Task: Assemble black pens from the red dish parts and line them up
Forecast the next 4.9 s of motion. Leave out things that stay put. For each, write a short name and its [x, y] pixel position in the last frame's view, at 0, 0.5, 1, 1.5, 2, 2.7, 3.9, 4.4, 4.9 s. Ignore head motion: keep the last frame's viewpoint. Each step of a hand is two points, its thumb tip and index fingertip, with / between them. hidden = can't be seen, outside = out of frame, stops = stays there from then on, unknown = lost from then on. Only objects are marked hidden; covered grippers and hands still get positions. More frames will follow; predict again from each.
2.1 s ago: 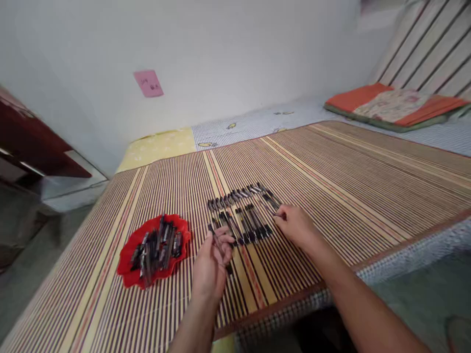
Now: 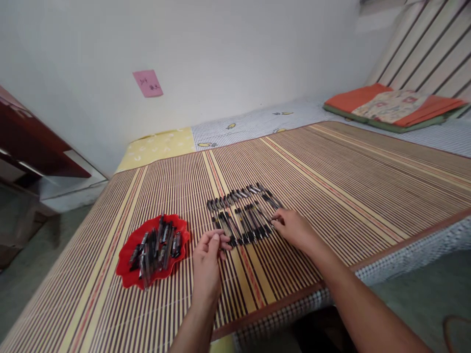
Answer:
black pen with clear barrel: [270, 201] [270, 201] [270, 201] [270, 201] [270, 201] [274, 203] [232, 253] [235, 267] [236, 270]
left hand: [220, 233]/[222, 233] [221, 232]/[223, 232] [221, 233]/[223, 232] [221, 233]/[223, 233] [221, 233]/[223, 233] [220, 233]/[222, 232] [239, 239]/[242, 247] [242, 240]/[246, 254] [242, 241]/[250, 257]
right hand: [273, 221]/[272, 222] [273, 219]/[271, 220] [270, 219]/[269, 220] [268, 219]/[270, 217] [271, 217]/[271, 220] [284, 212]/[284, 212] [242, 225]/[242, 231] [244, 231]/[243, 234] [245, 233]/[239, 233]

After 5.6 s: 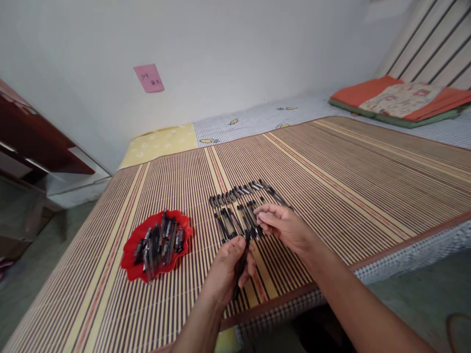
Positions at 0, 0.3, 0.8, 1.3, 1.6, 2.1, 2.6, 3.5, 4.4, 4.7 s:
black pen with clear barrel: [241, 267] [241, 266] [220, 255] [217, 254] [218, 254] [218, 255] [215, 253] [221, 255] [237, 269] [239, 268]
thin black ink refill: [252, 224] [250, 232] [248, 221] [250, 220] [250, 220] [250, 222] [245, 226] [272, 211] stops
left hand: [245, 237]/[252, 250] [248, 238]/[252, 251] [229, 230]/[228, 231] [232, 231]/[227, 236] [233, 232]/[226, 236] [233, 233]/[227, 236] [228, 231]/[222, 234] [216, 228]/[229, 229] [247, 238]/[256, 241] [244, 237]/[257, 242]
right hand: [258, 215]/[255, 215] [251, 224]/[254, 229] [262, 207]/[262, 211] [269, 201]/[268, 205] [270, 200]/[270, 205] [264, 205]/[266, 207] [261, 216]/[260, 215] [284, 217]/[285, 222] [283, 215]/[283, 219] [284, 213]/[284, 217]

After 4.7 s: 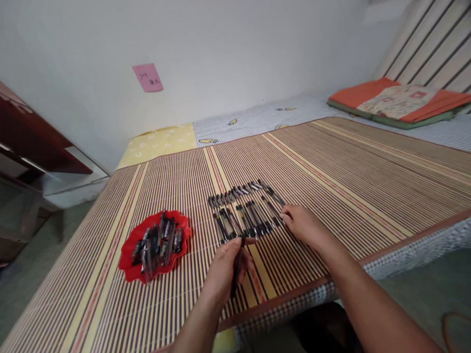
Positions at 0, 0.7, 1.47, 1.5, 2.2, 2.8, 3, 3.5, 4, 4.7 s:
black pen with clear barrel: [238, 268] [279, 217] [278, 208] [278, 208] [275, 211] [271, 211] stops
right hand: [283, 213]/[282, 217] [283, 219]/[275, 221] [296, 215]/[291, 215] [295, 215]/[290, 215] [287, 217]/[287, 218] [284, 213]/[281, 215] [284, 214]/[280, 215] [278, 217]/[274, 216] [287, 208]/[284, 209] [282, 211]/[281, 210]

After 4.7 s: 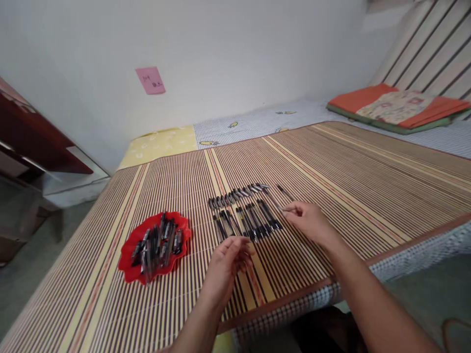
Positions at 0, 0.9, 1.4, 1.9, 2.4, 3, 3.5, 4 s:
black pen with clear barrel: [275, 201] [237, 249] [240, 258] [240, 262] [240, 265] [230, 256] [228, 260] [228, 261]
thin black ink refill: hidden hidden hidden hidden [248, 227] [280, 204] [256, 226] [253, 230]
left hand: [242, 238]/[249, 241] [246, 240]/[238, 244] [248, 242]/[243, 248] [247, 241]/[243, 252] [242, 239]/[249, 249] [243, 238]/[243, 244] [248, 243]/[246, 251] [247, 242]/[245, 249]
right hand: [282, 214]/[280, 213] [241, 223]/[243, 228] [244, 226]/[243, 232] [244, 226]/[243, 232] [254, 219]/[251, 220] [290, 195]/[294, 198] [266, 206]/[265, 206] [260, 211]/[258, 212]

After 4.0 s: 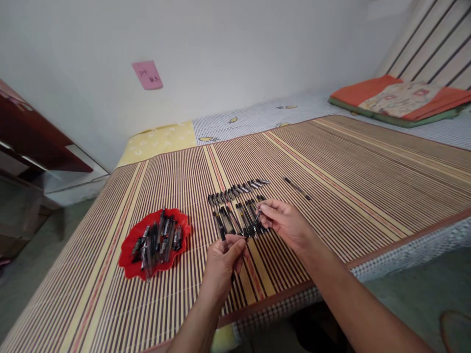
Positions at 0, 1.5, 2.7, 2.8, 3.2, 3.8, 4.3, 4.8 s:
black pen with clear barrel: [227, 257] [232, 262] [244, 265] [246, 265] [263, 218] [275, 207] stops
thin black ink refill: [252, 226] [279, 196] [275, 203] hidden hidden hidden hidden hidden
left hand: [246, 238]/[244, 245] [232, 228]/[245, 236] [250, 240]/[261, 251] [253, 244]/[264, 255] [232, 228]/[257, 236] [238, 233]/[256, 242] stops
right hand: [259, 207]/[257, 208] [292, 192]/[297, 195] [283, 207]/[276, 207] [268, 222]/[257, 218] [282, 210]/[276, 211] [286, 213]/[290, 218] [286, 209]/[286, 214] [286, 209]/[286, 213]

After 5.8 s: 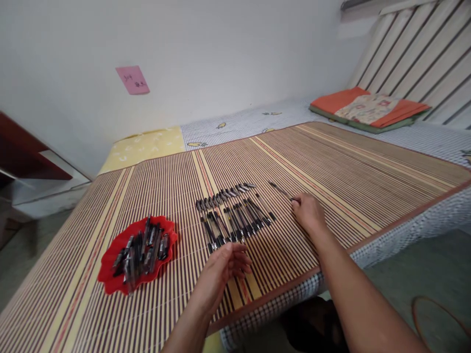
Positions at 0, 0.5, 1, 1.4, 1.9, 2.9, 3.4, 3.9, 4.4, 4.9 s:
black pen with clear barrel: [283, 192] [268, 193] [202, 253] [218, 253] [222, 257] [223, 270] [223, 268] [197, 258] [195, 259] [190, 257]
thin black ink refill: hidden hidden hidden hidden hidden [239, 221] [247, 217] [222, 228] [225, 228] [213, 231]
left hand: [232, 242]/[246, 250] [227, 239]/[236, 239] [203, 232]/[209, 231] [231, 244]/[223, 248] [230, 242]/[229, 256] [230, 242]/[237, 254] [232, 242]/[236, 255] [207, 233]/[212, 239] [204, 233]/[210, 240] [198, 232]/[197, 243]
right hand: [294, 200]/[292, 201] [279, 199]/[278, 201] [223, 250]/[223, 255] [225, 232]/[226, 236] [226, 233]/[231, 238] [248, 207]/[245, 209] [259, 200]/[258, 203] [229, 225]/[228, 226] [241, 214]/[242, 217] [232, 230]/[230, 234]

